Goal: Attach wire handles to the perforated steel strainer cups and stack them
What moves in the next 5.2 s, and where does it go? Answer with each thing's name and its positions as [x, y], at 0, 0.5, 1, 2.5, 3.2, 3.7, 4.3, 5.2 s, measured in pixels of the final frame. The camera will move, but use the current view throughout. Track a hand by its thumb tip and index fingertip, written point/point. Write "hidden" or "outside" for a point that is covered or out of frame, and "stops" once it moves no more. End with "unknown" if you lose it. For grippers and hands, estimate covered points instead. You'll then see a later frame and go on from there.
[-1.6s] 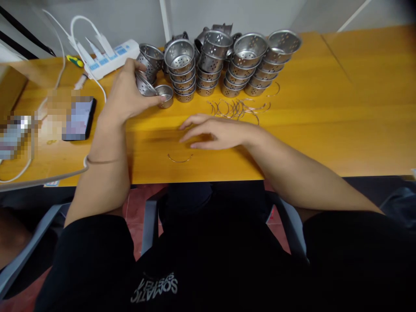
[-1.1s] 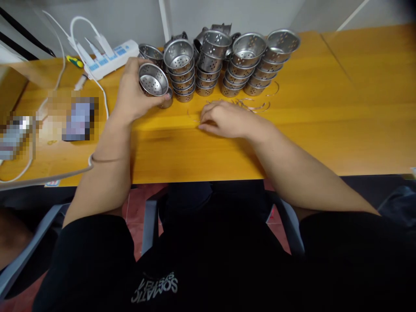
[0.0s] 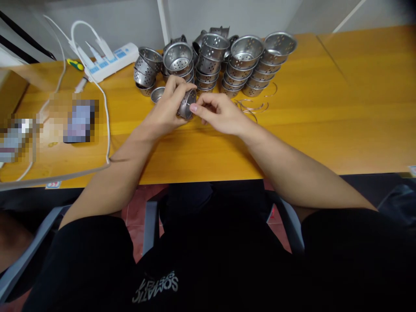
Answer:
perforated steel strainer cup: [187, 104] [190, 106] [169, 90] [160, 91] stops
perforated steel strainer cup: [150, 60] [150, 60] [150, 60] [150, 60] [144, 52] [158, 39] [193, 106] [192, 103]
perforated steel strainer cup: [145, 74] [145, 74] [145, 74] [145, 74] [142, 66] [153, 67] [189, 115] [187, 113]
curved wire handle: [194, 106] [194, 107] [170, 92] hidden hidden hidden hidden hidden
left hand: [201, 115]/[199, 89] [201, 120]/[202, 93] [189, 109]/[177, 78] [144, 69]/[129, 44] [149, 74]/[138, 59] [182, 82]/[172, 58] [201, 125]/[196, 86] [200, 125]/[196, 95]
right hand: [183, 106]/[194, 117] [185, 109]/[199, 124] [196, 110]/[197, 116] [200, 121]/[204, 121] [200, 121]/[205, 121] [197, 106]/[201, 108] [194, 115]/[188, 116] [188, 115]/[190, 112]

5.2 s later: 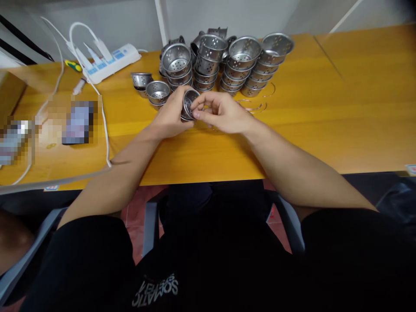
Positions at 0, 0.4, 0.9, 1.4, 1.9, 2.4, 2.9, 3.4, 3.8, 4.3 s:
perforated steel strainer cup: [190, 104] [191, 106] [188, 112] [189, 110] [186, 107] [178, 87] [136, 57] [150, 80] [155, 84] [154, 86]
perforated steel strainer cup: [185, 114] [185, 116] [183, 120] [183, 118] [182, 125] [184, 111] [190, 108] [194, 105] [194, 106] [192, 102]
left hand: [199, 126]/[195, 96] [199, 127]/[192, 98] [201, 135]/[193, 104] [197, 130]/[191, 102] [196, 124]/[189, 98] [186, 114]/[172, 71] [148, 68]/[139, 50] [158, 88]/[143, 67] [169, 94]/[152, 73] [127, 70]/[136, 65]
right hand: [186, 116]/[189, 112] [186, 109]/[190, 98] [189, 126]/[196, 120] [202, 106]/[204, 103] [198, 118]/[204, 109] [188, 123]/[189, 93] [188, 133]/[198, 119] [190, 126]/[202, 115] [189, 126]/[201, 116] [189, 123]/[198, 117]

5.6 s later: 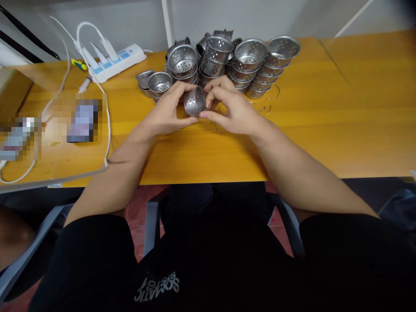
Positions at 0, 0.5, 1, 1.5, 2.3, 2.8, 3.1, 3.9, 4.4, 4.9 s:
perforated steel strainer cup: [194, 101] [192, 103] [188, 101] [138, 60] [156, 77] stops
perforated steel strainer cup: [145, 78] [145, 78] [145, 78] hidden hidden [141, 77] [140, 79] [178, 83] [191, 105] [192, 104]
left hand: [198, 126]/[197, 92] [200, 128]/[200, 90] [197, 124]/[195, 85] [135, 76]/[120, 35] [150, 76]/[140, 60] [148, 85]/[148, 86] [151, 84]/[143, 93] [181, 109]/[176, 54] [194, 130]/[202, 85] [199, 128]/[200, 89]
right hand: [196, 119]/[201, 110] [194, 122]/[204, 112] [193, 121]/[200, 110] [200, 126]/[206, 120] [202, 118]/[202, 114] [208, 119]/[211, 120] [206, 118]/[207, 119] [199, 111]/[193, 93] [195, 124]/[202, 117] [193, 122]/[203, 111]

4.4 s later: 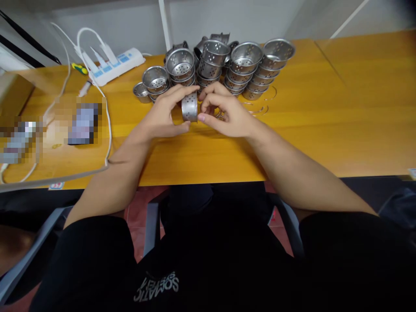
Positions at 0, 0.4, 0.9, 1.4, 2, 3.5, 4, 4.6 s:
perforated steel strainer cup: [190, 107] [191, 106] [187, 105] [145, 59] [152, 71] stops
perforated steel strainer cup: [142, 92] [142, 92] [142, 92] [142, 92] [142, 92] [87, 31] [197, 101] [197, 109]
left hand: [193, 132]/[200, 88] [198, 130]/[199, 91] [194, 128]/[194, 94] [147, 80]/[126, 46] [158, 84]/[141, 61] [113, 74]/[82, 29] [204, 127]/[200, 90] [205, 128]/[201, 96]
right hand: [194, 126]/[201, 118] [192, 123]/[202, 113] [200, 104]/[205, 98] [200, 128]/[207, 121] [203, 129]/[208, 123] [199, 124]/[205, 120] [202, 106]/[200, 104] [194, 119]/[200, 117]

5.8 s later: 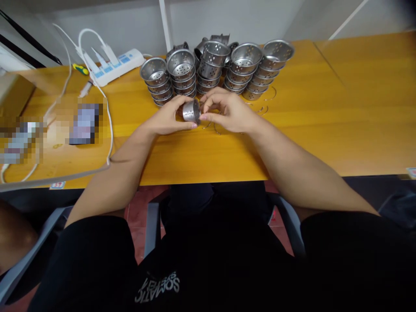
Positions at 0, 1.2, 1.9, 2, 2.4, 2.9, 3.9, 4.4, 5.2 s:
perforated steel strainer cup: [153, 71] [153, 71] [122, 65] [122, 65] [122, 65] [122, 65] [122, 65] [102, 63] [100, 63]
stack of steel strainer cups: [159, 87] [159, 87] [131, 80] [131, 80] [130, 80] [130, 80] [130, 80] [113, 80] [113, 80]
stack of steel strainer cups: [182, 73] [182, 73] [182, 73] [182, 73] [182, 73] [182, 77] [163, 74] [137, 73] [139, 72]
left hand: [198, 132]/[194, 106] [151, 78]/[120, 44] [153, 92]/[126, 77] unknown
right hand: [195, 123]/[202, 117] [207, 118]/[210, 117] [207, 119]/[209, 118] [207, 119]/[209, 118] [206, 119]/[208, 119] [205, 120]/[208, 119] [206, 121]/[208, 119] [205, 121]/[207, 119] [214, 117]/[213, 118]

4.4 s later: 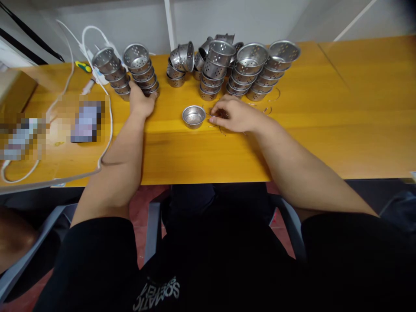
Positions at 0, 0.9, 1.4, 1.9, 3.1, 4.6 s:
nested steel strainer cups: [182, 57] [182, 57] [182, 57] [182, 57] [187, 29] [197, 98]
left hand: [167, 89]/[141, 84] [155, 69]/[124, 42] [197, 128]/[197, 104] [189, 91]/[183, 76] [217, 73]/[208, 38] [202, 120]/[211, 79]
right hand: [208, 121]/[210, 119] [217, 117]/[216, 118] [215, 116]/[210, 111] [213, 117]/[213, 116] [207, 113]/[205, 112] [192, 113]/[199, 106]

